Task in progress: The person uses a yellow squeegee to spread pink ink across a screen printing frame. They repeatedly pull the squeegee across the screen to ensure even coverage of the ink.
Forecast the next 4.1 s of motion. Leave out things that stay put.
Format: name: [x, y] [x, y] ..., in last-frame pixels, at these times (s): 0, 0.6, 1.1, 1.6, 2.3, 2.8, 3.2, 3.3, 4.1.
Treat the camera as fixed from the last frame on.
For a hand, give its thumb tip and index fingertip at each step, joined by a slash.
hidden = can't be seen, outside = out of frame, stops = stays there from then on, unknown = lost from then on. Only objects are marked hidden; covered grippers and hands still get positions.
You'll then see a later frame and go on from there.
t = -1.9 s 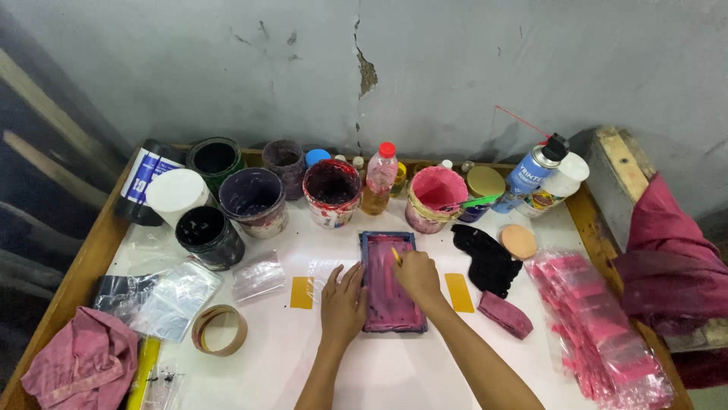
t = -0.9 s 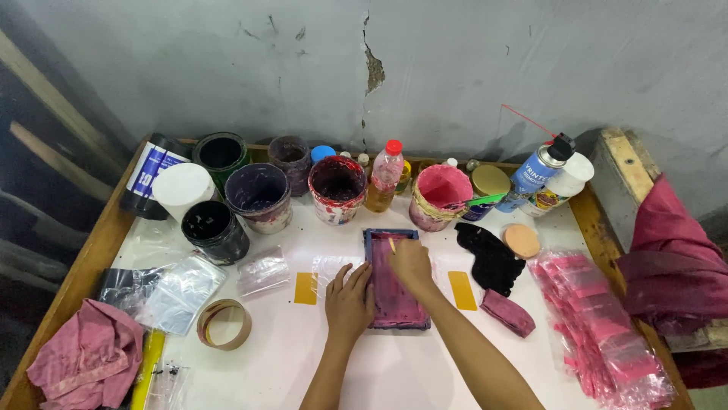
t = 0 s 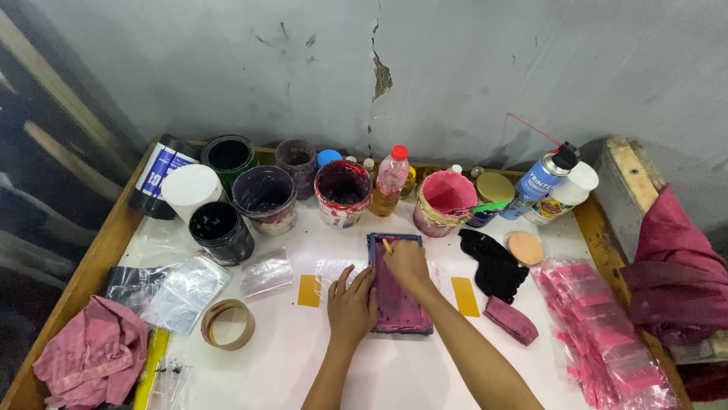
yellow squeegee: [387, 246] [399, 259] [395, 268] [389, 278] [399, 280] [398, 300] [401, 257] [399, 255] [401, 311]
right hand: [389, 252]/[392, 259] [400, 264]/[407, 269] [396, 275]/[403, 278] [390, 285]/[395, 287] [400, 284]/[401, 283] [403, 303]/[399, 295] [407, 260]/[400, 251] [402, 257]/[397, 250] [412, 317]/[400, 305]

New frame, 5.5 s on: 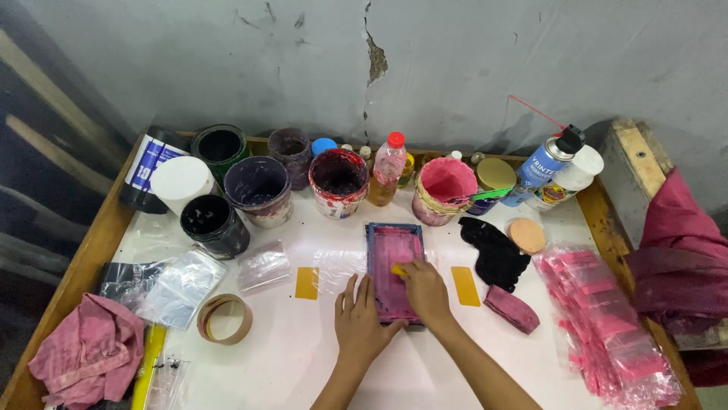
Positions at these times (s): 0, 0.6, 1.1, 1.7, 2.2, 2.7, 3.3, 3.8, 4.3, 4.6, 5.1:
yellow squeegee: [399, 271] [401, 281] [382, 263] [388, 274] [394, 248] [385, 234] [389, 263] [392, 257] [387, 243] [389, 275] [398, 260]
right hand: [403, 274]/[398, 265] [402, 283]/[408, 273] [383, 260]/[389, 271] [389, 278]/[395, 283] [394, 252]/[388, 243] [393, 238]/[388, 233] [401, 269]/[387, 259] [390, 258]/[381, 258] [397, 249]/[384, 241] [399, 282]/[387, 275] [413, 264]/[392, 263]

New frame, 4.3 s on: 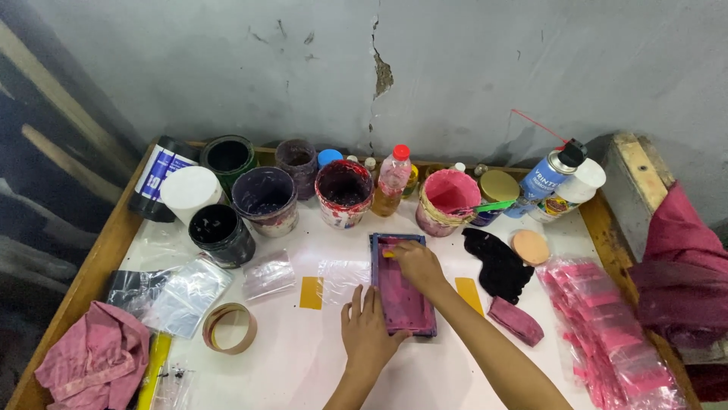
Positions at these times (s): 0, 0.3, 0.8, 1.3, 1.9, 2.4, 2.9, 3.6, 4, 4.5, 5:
yellow squeegee: [390, 253] [393, 285] [401, 270] [403, 265] [404, 313] [411, 286] [406, 274] [402, 261] [405, 257] [395, 242] [397, 287]
right hand: [401, 259]/[387, 251] [403, 292]/[390, 284] [416, 274]/[395, 273] [411, 271]/[400, 265] [411, 326]/[405, 312] [409, 288]/[412, 287] [404, 279]/[410, 284] [400, 266]/[409, 273] [405, 263]/[413, 268] [400, 245]/[394, 246] [404, 293]/[394, 286]

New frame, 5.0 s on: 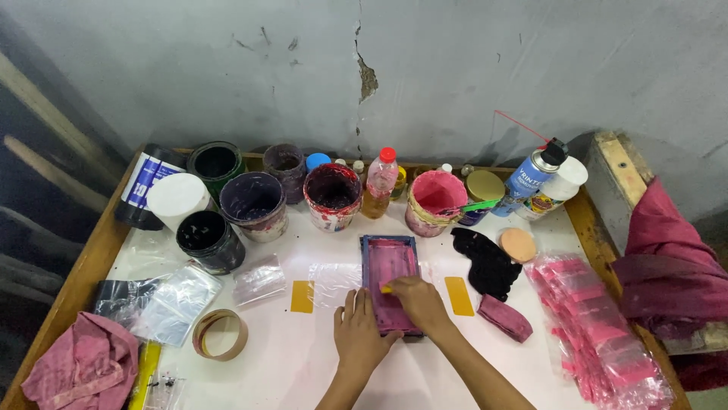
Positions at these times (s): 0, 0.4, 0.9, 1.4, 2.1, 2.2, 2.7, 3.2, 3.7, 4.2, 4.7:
yellow squeegee: [388, 288] [390, 319] [379, 256] [383, 310] [383, 315] [383, 315] [389, 256] [379, 252] [381, 276] [388, 309] [393, 257]
left hand: [401, 332]/[366, 291] [401, 333]/[367, 291] [401, 332]/[367, 291] [398, 334]/[365, 291] [372, 278]/[367, 256] stops
right hand: [395, 294]/[385, 288] [396, 339]/[392, 324] [383, 260]/[372, 254] [388, 333]/[380, 312] [394, 321]/[381, 312] [394, 321]/[382, 312] [391, 260]/[385, 251] [384, 254]/[375, 250] [390, 282]/[377, 277] [397, 314]/[383, 311] [399, 263]/[388, 256]

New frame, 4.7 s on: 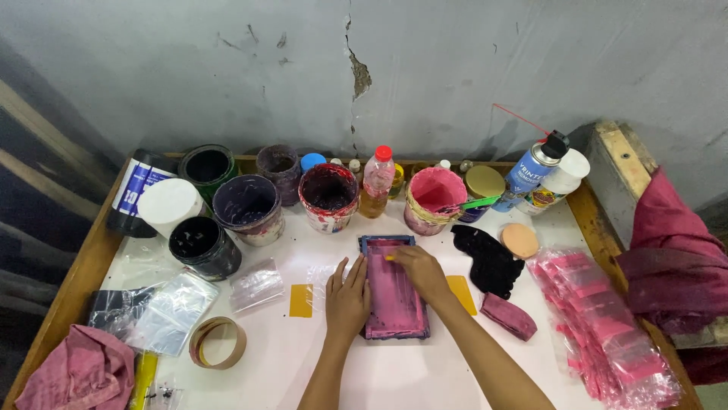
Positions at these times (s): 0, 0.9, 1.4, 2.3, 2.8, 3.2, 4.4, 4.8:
yellow squeegee: [391, 257] [400, 287] [377, 250] [383, 274] [389, 313] [392, 255] [401, 327] [407, 326]
right hand: [398, 263]/[387, 256] [401, 292]/[393, 285] [382, 252]/[373, 251] [391, 282]/[379, 273] [398, 316]/[383, 313] [396, 256]/[387, 255] [406, 331]/[397, 324] [425, 315]/[423, 293]

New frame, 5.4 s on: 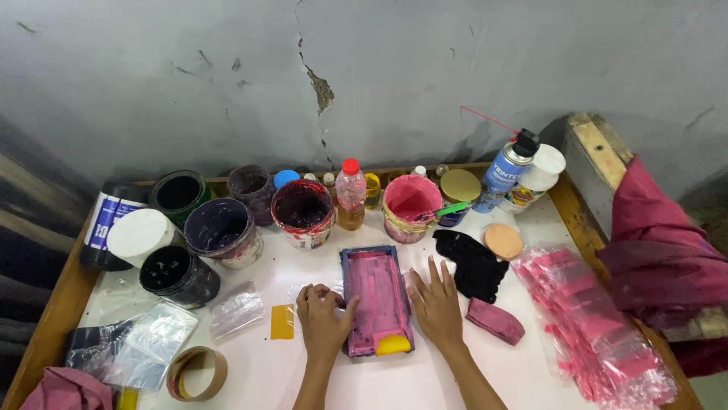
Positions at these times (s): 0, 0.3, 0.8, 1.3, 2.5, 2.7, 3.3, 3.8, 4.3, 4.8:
blue screen printing frame with pink ink: [377, 301] [376, 300] [375, 300] [375, 298] [342, 305] stops
left hand: [357, 299]/[341, 304] [356, 297]/[342, 304] [352, 298]/[344, 301] [349, 295]/[343, 298] [316, 300]/[308, 309] [316, 301]/[308, 309] [316, 302]/[308, 307] [316, 301]/[308, 307] [319, 301]/[307, 312] [352, 372]/[309, 307]
right hand: [412, 289]/[411, 269] [411, 290]/[410, 271] [412, 290]/[411, 273] [412, 290]/[411, 273] [411, 291]/[412, 276] [410, 291]/[412, 276] [411, 291]/[412, 276] [411, 290]/[412, 276] [412, 290]/[412, 273] [363, 347]/[363, 325]

